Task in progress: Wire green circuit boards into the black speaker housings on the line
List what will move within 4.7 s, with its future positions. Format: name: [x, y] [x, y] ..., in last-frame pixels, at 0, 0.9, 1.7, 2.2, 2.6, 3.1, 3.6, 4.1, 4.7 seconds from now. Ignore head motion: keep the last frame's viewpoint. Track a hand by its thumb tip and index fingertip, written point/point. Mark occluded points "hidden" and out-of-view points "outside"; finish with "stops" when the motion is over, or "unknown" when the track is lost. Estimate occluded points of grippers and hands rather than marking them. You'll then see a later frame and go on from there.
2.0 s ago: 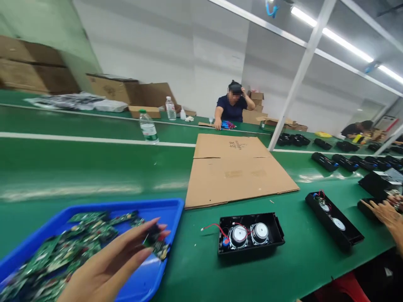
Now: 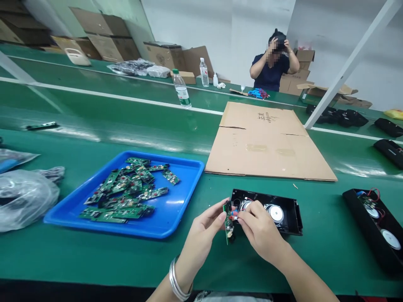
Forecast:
green circuit board: [228, 222] [232, 223] [234, 226] [244, 213] [248, 210] [249, 212] [247, 214] [246, 220] [242, 211]
left hand: [228, 210]/[229, 198] [232, 223]/[236, 206] [241, 232]/[236, 217] [251, 216]/[244, 204] [252, 213]/[248, 201] [250, 217]/[252, 205] [249, 217]/[252, 206] [248, 218]/[255, 208] [249, 215]/[246, 206]
right hand: [241, 217]/[236, 222] [241, 222]/[234, 224] [256, 217]/[248, 218] [271, 200]/[269, 204] [258, 218]/[259, 226] [257, 219]/[260, 230] [255, 219]/[255, 229] [252, 217]/[250, 214] [256, 212]/[256, 206]

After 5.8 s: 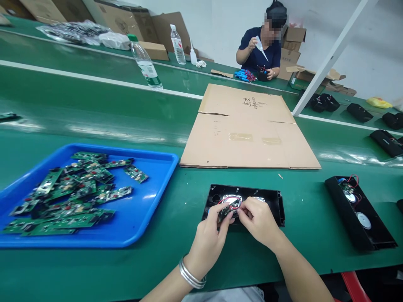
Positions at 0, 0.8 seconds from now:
right hand: [238, 207]/[239, 217] [234, 209]/[233, 207]

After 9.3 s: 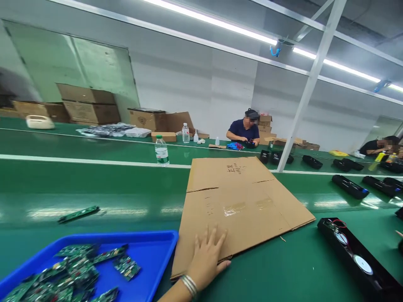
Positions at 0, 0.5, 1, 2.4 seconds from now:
left hand: [221, 264]/[224, 235] [218, 260]/[229, 242] [194, 275]/[216, 255] [234, 225]/[231, 210]

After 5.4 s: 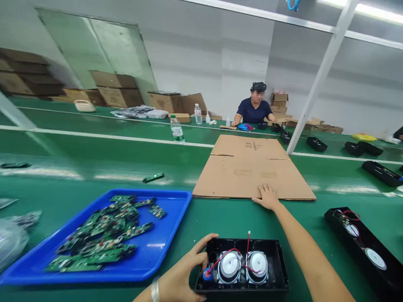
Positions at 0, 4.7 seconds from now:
flattened cardboard sheet: [252, 168] [242, 170]
right hand: [253, 199]/[259, 186] [298, 266]/[298, 253]

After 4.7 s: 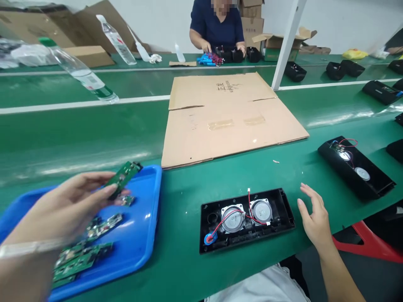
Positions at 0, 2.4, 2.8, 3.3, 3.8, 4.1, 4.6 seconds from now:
green circuit board: hidden hidden [167, 269] [166, 258] [173, 256] [170, 254] [168, 258]
right hand: [298, 199]/[297, 189] [162, 275]/[159, 276] [186, 247]/[174, 248] [183, 255]/[186, 268] [186, 251]/[178, 256] [183, 257]/[178, 259] [186, 260]/[176, 261]

